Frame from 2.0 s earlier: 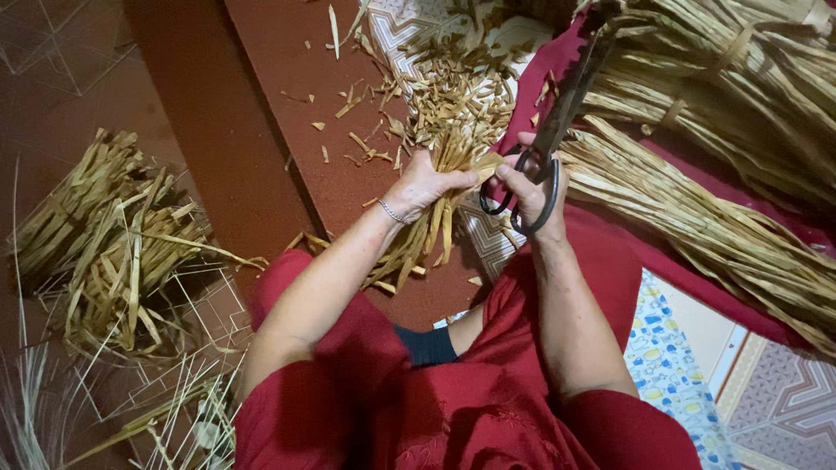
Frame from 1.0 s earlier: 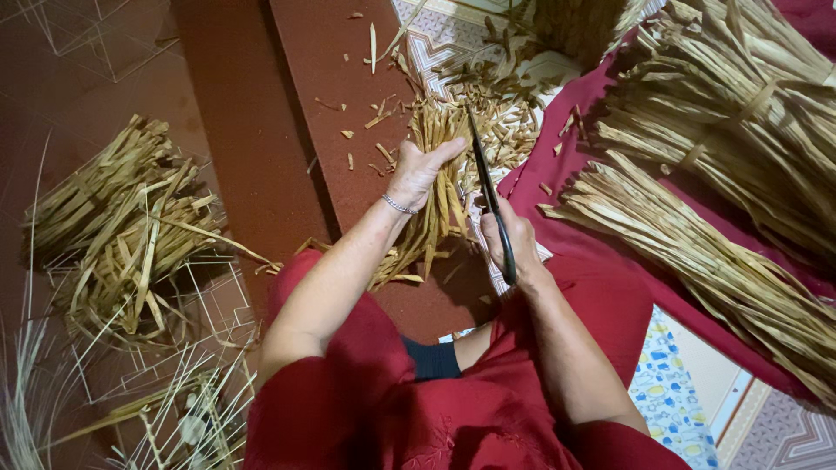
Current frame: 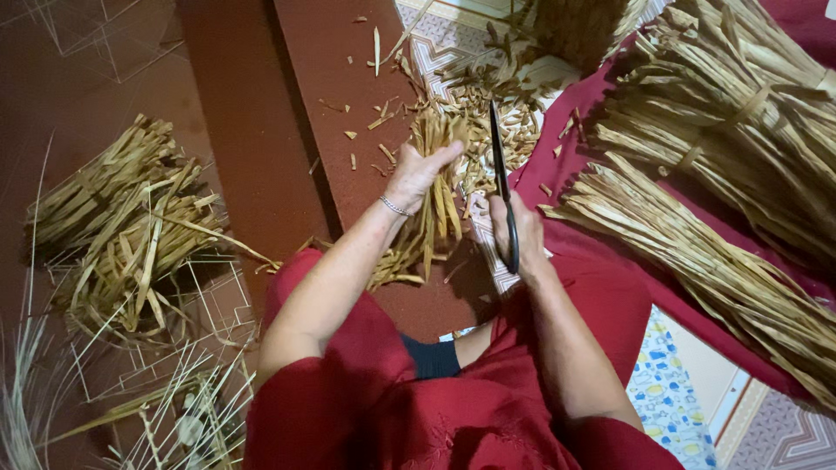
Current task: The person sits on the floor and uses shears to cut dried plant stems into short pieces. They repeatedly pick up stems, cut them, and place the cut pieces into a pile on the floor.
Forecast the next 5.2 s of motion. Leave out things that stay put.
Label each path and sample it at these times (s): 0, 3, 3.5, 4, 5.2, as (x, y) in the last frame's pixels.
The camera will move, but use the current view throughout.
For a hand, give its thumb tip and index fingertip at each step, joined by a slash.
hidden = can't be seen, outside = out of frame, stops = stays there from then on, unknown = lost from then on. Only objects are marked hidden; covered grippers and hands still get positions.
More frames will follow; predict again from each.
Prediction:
large black shears: (503, 187) (428, 239) (428, 239) (428, 239) (505, 194)
handful of dried plant stems: (431, 193) (343, 105) (462, 157) (451, 172) (374, 151)
left hand: (464, 141)/(421, 140) (205, 74)/(218, 78) (310, 149)/(276, 154) (436, 191)/(455, 140) (396, 133)/(400, 145)
right hand: (495, 199)/(493, 195) (460, 165)/(464, 148) (511, 150)/(494, 147) (468, 166)/(449, 141) (512, 207)/(534, 191)

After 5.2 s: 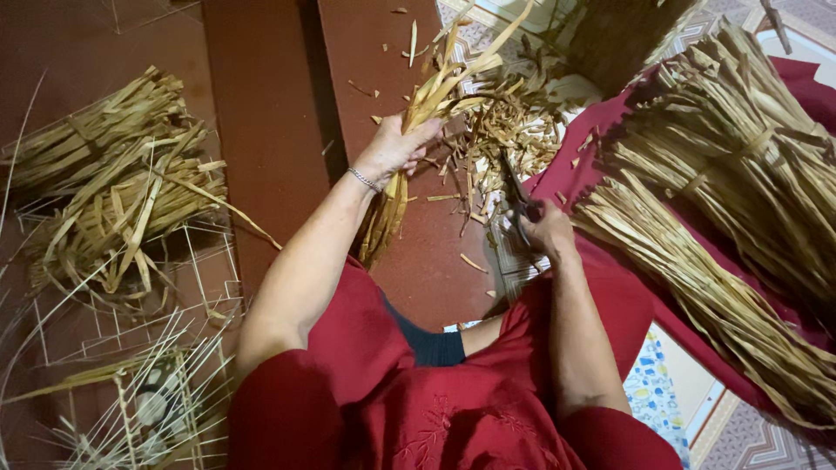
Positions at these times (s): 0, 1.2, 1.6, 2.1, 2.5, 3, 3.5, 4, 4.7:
large black shears: (521, 200) (520, 173) (506, 177) (516, 179) (557, 182) (524, 187) (523, 186) (525, 186) (555, 189)
handful of dried plant stems: (411, 137) (436, 140) (433, 147) (443, 142) (416, 125) (413, 123) (415, 124) (408, 123) (403, 119)
left hand: (438, 123)/(436, 136) (459, 143)/(455, 153) (458, 148)/(455, 147) (461, 149)/(459, 140) (441, 125)/(432, 141) (436, 118)/(422, 137) (439, 121)/(420, 141) (437, 125)/(419, 140) (430, 120)/(418, 131)
right hand: (517, 215)/(538, 203) (493, 195)/(524, 158) (488, 210)/(515, 168) (495, 202)/(518, 167) (548, 203)/(531, 175) (508, 213)/(517, 180) (504, 209)/(512, 183) (501, 219)/(512, 177) (538, 205)/(528, 182)

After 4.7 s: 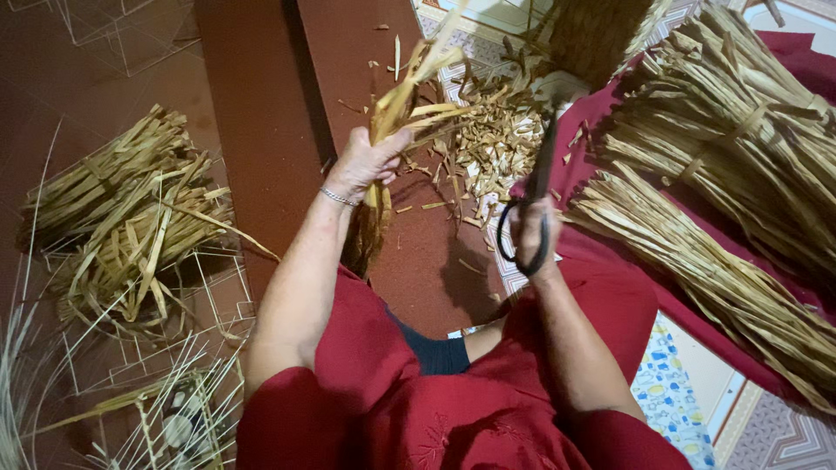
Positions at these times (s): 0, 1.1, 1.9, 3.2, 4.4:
large black shears: (536, 193) (520, 190) (497, 199) (520, 182) (550, 179)
handful of dried plant stems: (384, 137) (381, 142) (384, 142) (389, 149) (401, 179)
left hand: (410, 136)/(402, 147) (397, 130)/(401, 143) (404, 135)/(397, 153) (407, 149)/(398, 163) (408, 185)/(396, 196)
right hand: (529, 209)/(520, 185) (514, 211)/(514, 184) (484, 220)/(507, 177) (524, 197)/(507, 181) (583, 202)/(531, 172)

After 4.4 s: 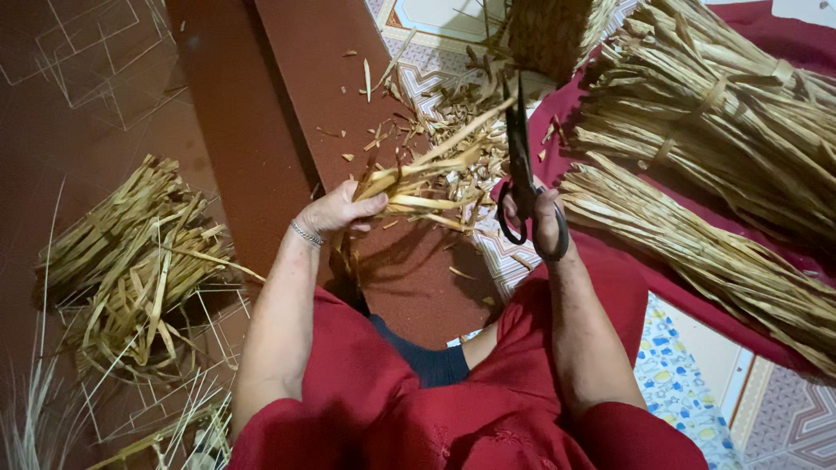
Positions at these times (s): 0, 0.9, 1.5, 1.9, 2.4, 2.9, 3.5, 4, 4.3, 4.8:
large black shears: (522, 176) (509, 205) (483, 243) (480, 234) (473, 217) (472, 202) (489, 206) (485, 183) (491, 176) (493, 195)
handful of dried plant stems: (379, 193) (331, 164) (325, 183) (322, 179) (328, 177) (346, 183) (317, 175) (322, 175) (323, 174) (310, 163)
left hand: (386, 199)/(376, 211) (334, 149)/(336, 166) (331, 154)/(342, 173) (325, 150)/(328, 174) (334, 156)/(348, 169) (354, 166)/(365, 181) (312, 155)/(333, 161) (313, 174)/(343, 163) (316, 178)/(351, 171) (307, 155)/(324, 163)
right hand: (554, 195)/(506, 171) (499, 227)/(518, 202) (473, 265)/(489, 236) (468, 248)/(483, 231) (461, 240)/(485, 204) (456, 219)/(481, 189) (472, 207)/(489, 204) (504, 177)/(471, 189) (504, 171)/(477, 183) (485, 206)/(502, 200)

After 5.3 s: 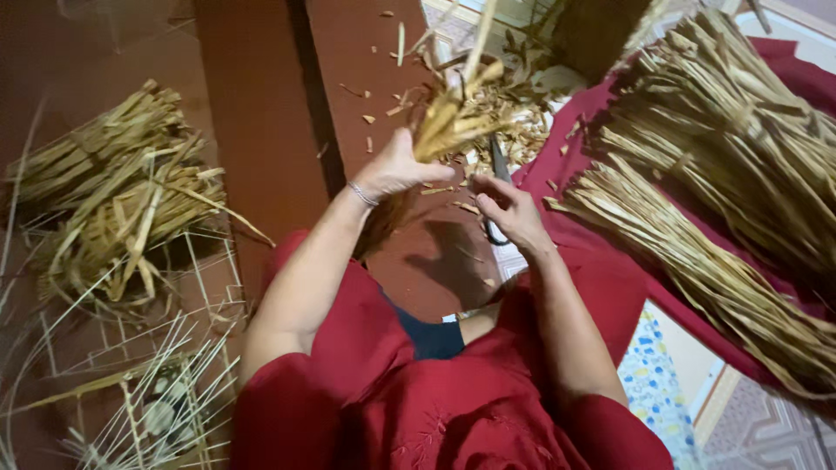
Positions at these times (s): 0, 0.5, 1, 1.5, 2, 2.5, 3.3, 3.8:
handful of dried plant stems: (428, 144) (490, 199) (661, 231) (824, 285) (761, 260) (725, 232) (725, 232) hidden
left hand: (449, 176)/(444, 142) (497, 221)/(493, 194) (476, 224)/(495, 206) (644, 171)/(656, 169) (619, 214)/(655, 168) (616, 216)/(662, 153) (584, 145)/(569, 129) (480, 128)/(482, 121)
right hand: (479, 200)/(481, 181) (498, 167)/(507, 149) (781, 215)/(778, 197) outside outside (709, 267)/(768, 243) (671, 230)/(695, 188) (657, 218)/(687, 190)

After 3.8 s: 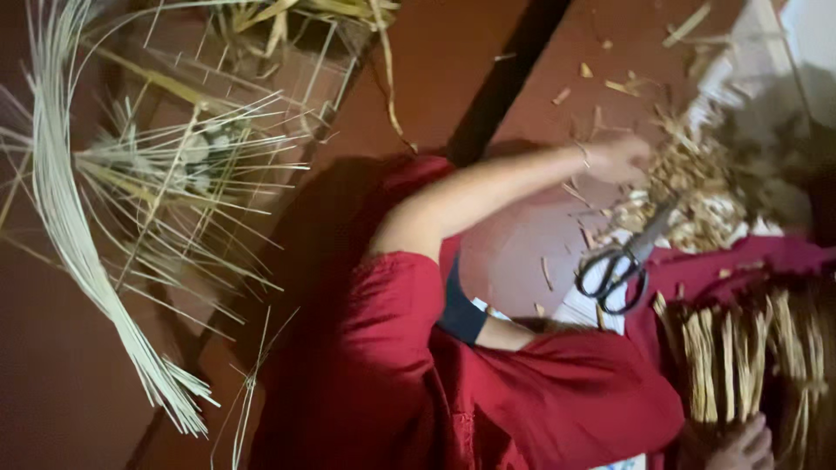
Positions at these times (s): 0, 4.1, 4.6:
large black shears: (636, 251) (691, 240) (731, 263)
right hand: (711, 393)/(764, 398) (687, 251)/(697, 245) (702, 259)/(728, 262)

